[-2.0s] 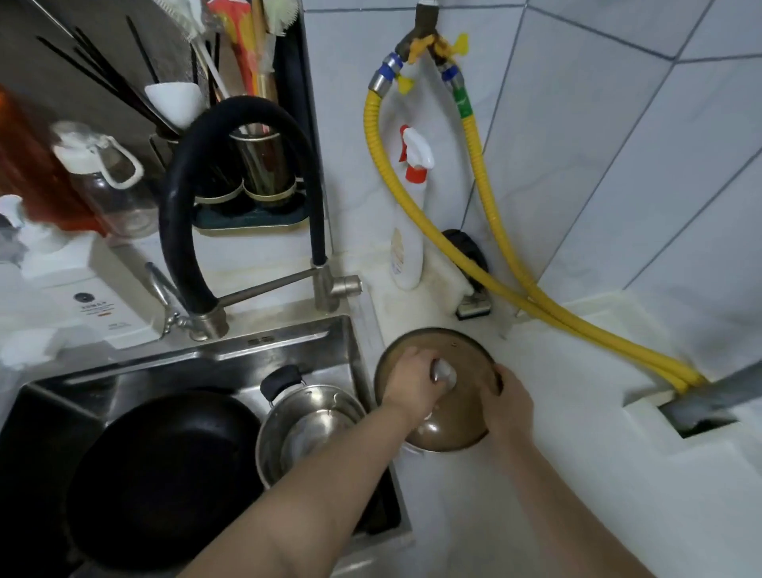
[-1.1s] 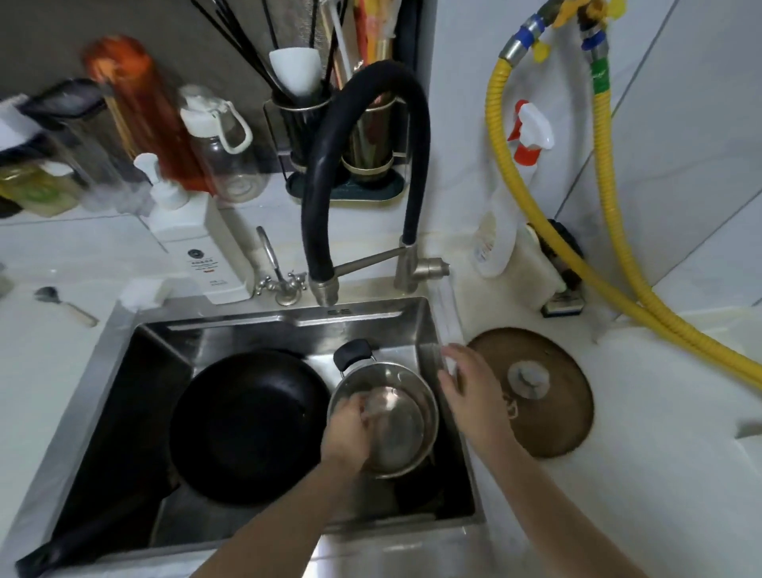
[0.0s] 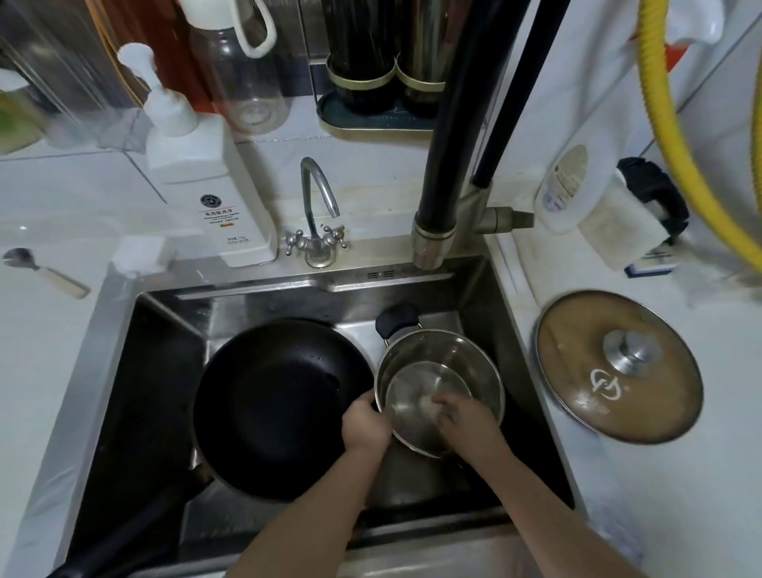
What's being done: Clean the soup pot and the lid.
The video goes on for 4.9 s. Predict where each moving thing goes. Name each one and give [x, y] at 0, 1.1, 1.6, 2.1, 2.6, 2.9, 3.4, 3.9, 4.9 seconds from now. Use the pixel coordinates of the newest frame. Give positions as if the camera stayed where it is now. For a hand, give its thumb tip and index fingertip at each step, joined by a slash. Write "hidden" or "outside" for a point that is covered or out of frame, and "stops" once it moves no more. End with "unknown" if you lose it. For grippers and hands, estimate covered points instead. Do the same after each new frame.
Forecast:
steel soup pot with black handles: [439, 392] [429, 342] [420, 341] [353, 366] [274, 345] [268, 347] [401, 384] [440, 399] [407, 387]
left hand: [398, 406]/[390, 392] [353, 369]/[355, 348] [351, 373]/[354, 355] [301, 398]/[301, 389] [256, 393]/[253, 384] [133, 338]/[152, 339] [299, 341]/[283, 315] [324, 313]/[325, 303] [279, 319]/[285, 315]
right hand: [441, 413]/[431, 397] [524, 225]/[512, 233] [510, 236]/[505, 245] [447, 372]/[443, 364] [404, 302]/[394, 327] [415, 268]/[394, 313] [527, 343]/[514, 348] [564, 425]/[559, 400] [537, 381]/[539, 361]

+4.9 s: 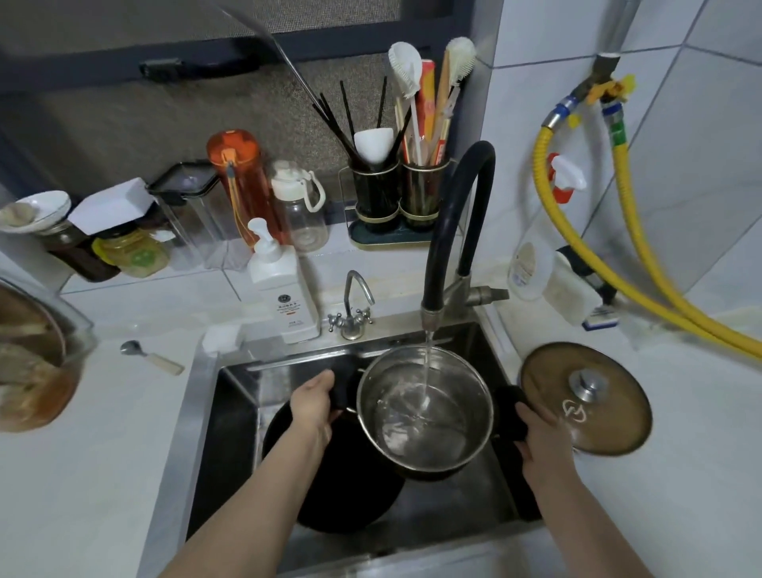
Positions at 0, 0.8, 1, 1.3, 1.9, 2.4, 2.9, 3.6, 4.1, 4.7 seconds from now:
steel soup pot with black handles: [425, 411] [416, 440] [414, 416] [426, 443] [413, 440] [413, 411] [365, 387] [360, 380] [441, 397] [501, 398]
left hand: [333, 374]/[334, 372] [326, 390]/[323, 391] [323, 372]/[322, 375] [333, 396]/[331, 398] [323, 391]/[321, 395] [324, 397]/[323, 383] [278, 426]/[271, 403] [276, 427]/[268, 406] [351, 410]/[348, 378] [452, 334]/[438, 339]
right hand: [514, 405]/[517, 393] [507, 417]/[508, 411] [505, 400]/[508, 393] [516, 417]/[518, 411] [505, 415]/[508, 407] [492, 408]/[502, 386] [434, 380]/[441, 362] [430, 373]/[435, 360] [520, 415]/[524, 398] [575, 450]/[584, 445]

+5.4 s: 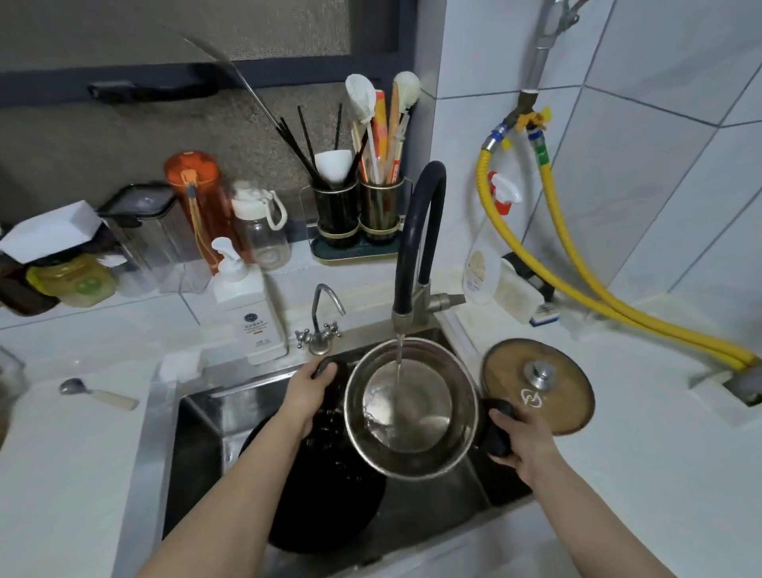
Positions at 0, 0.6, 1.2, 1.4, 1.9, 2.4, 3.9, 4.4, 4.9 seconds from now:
steel soup pot with black handles: [411, 409] [379, 442] [373, 425] [384, 411] [432, 395] [406, 396] [387, 401] [391, 397] [392, 404]
left hand: [336, 366]/[340, 360] [310, 367]/[308, 379] [296, 376]/[301, 365] [301, 416]/[304, 402] [365, 429]/[354, 407] [351, 382]/[345, 366] [392, 356]/[392, 341] [361, 371]/[356, 375] [376, 379]/[370, 363]
right hand: [489, 411]/[493, 399] [460, 449]/[455, 443] [446, 433]/[450, 423] [456, 393]/[458, 376] [509, 406]/[514, 378] [472, 416]/[463, 410] [393, 354]/[390, 344] [408, 375]/[412, 356] [405, 391]/[396, 386]

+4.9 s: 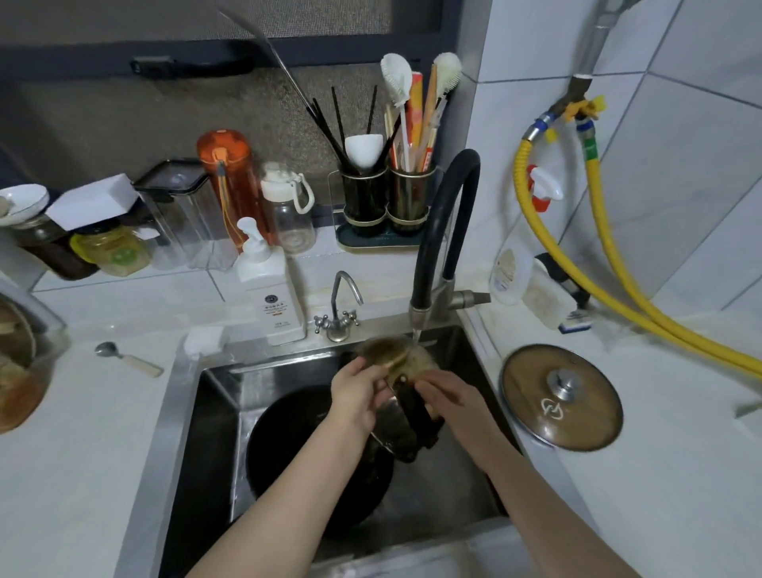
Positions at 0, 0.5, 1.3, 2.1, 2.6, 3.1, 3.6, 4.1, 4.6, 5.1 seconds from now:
steel soup pot with black handles: [401, 399] [406, 398] [395, 399] [401, 388] [404, 414] [412, 405] [410, 417] [394, 395] [424, 396] [429, 422]
left hand: [388, 373]/[383, 355] [403, 414]/[419, 375] [386, 371]/[397, 369] [387, 323]/[410, 328] [396, 350]/[411, 372] [411, 388]/[416, 363] [411, 405]/[418, 380] [432, 396]/[439, 387] [399, 340]/[396, 348] [369, 375]/[383, 400]
right hand: [416, 388]/[407, 382] [403, 335]/[396, 344] [393, 356]/[395, 344] [405, 346]/[413, 339] [401, 368]/[397, 363] [408, 365]/[409, 347] [394, 346]/[390, 361] [428, 365]/[417, 353] [468, 392]/[459, 376] [467, 414]/[449, 413]

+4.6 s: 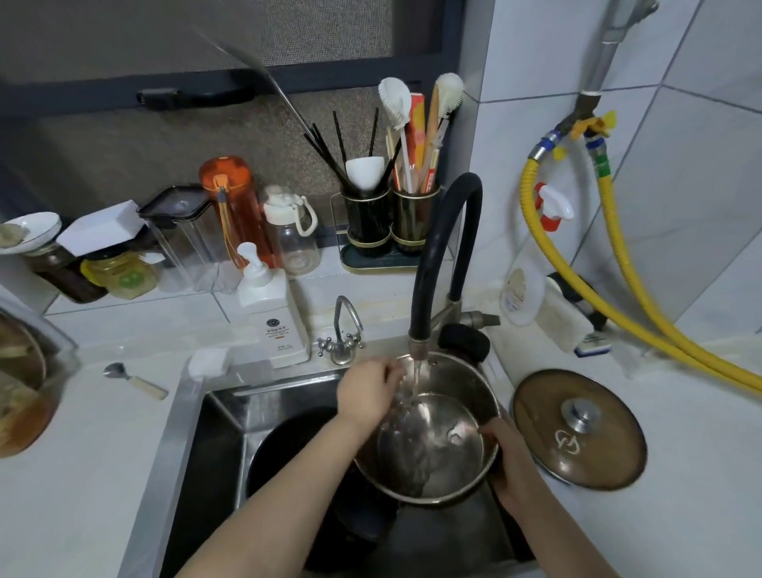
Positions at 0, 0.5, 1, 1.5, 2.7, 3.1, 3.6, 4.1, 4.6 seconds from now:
steel soup pot with black handles: [426, 429] [431, 457] [415, 416] [412, 402] [408, 451] [392, 446] [354, 439] [343, 435] [352, 458]
left hand: [401, 368]/[398, 376] [368, 405]/[384, 431] [350, 434]/[352, 431] [354, 435]/[346, 435] [310, 475]/[314, 452] [291, 480]/[291, 446] [254, 480]/[237, 465] [234, 482]/[216, 474] [246, 486]/[232, 472]
right hand: [473, 426]/[463, 408] [473, 449]/[454, 446] [455, 435]/[462, 398] [484, 342]/[506, 333] [495, 425]/[490, 404] [494, 460]/[497, 429] [467, 473]/[480, 449] [462, 483]/[477, 464] [471, 490]/[477, 463]

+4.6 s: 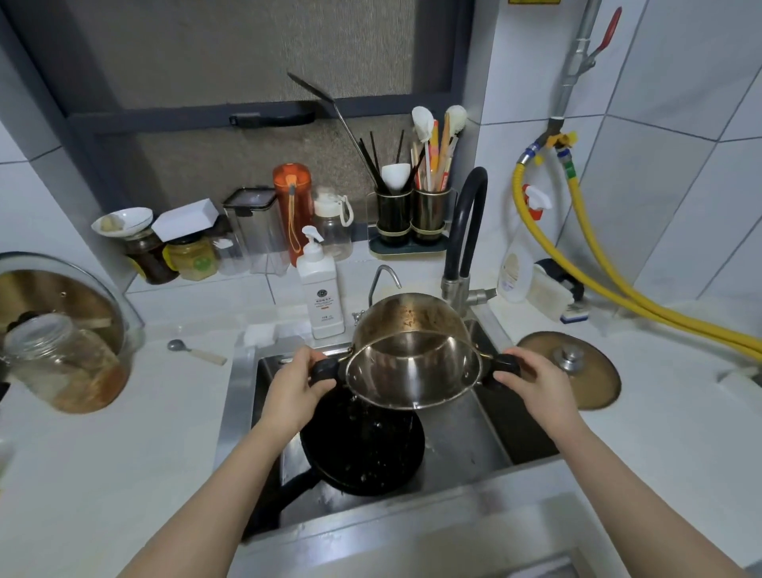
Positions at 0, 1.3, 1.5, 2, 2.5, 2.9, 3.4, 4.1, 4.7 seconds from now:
steel soup pot with black handles: [413, 352] [655, 429] [677, 434] [690, 426] [655, 399] stops
brown glass lid with metal knob: [568, 369] [568, 369] [568, 369] [568, 369] [568, 369] [562, 365] [485, 346] [455, 342] [458, 346]
left hand: [333, 382]/[327, 366] [550, 399]/[554, 400] [568, 410]/[565, 408] [585, 404]/[577, 403] [547, 377]/[552, 382] [511, 378]/[515, 378] [460, 339]/[459, 332] [435, 318]/[438, 321] [438, 326]/[442, 322]
right hand: [495, 375]/[498, 357] [732, 412]/[741, 412] [748, 417]/[757, 417] [743, 402]/[744, 394] [600, 344]/[596, 332] [559, 345]/[561, 344] [491, 336]/[488, 322] [493, 291]/[487, 298] [473, 311]/[476, 314]

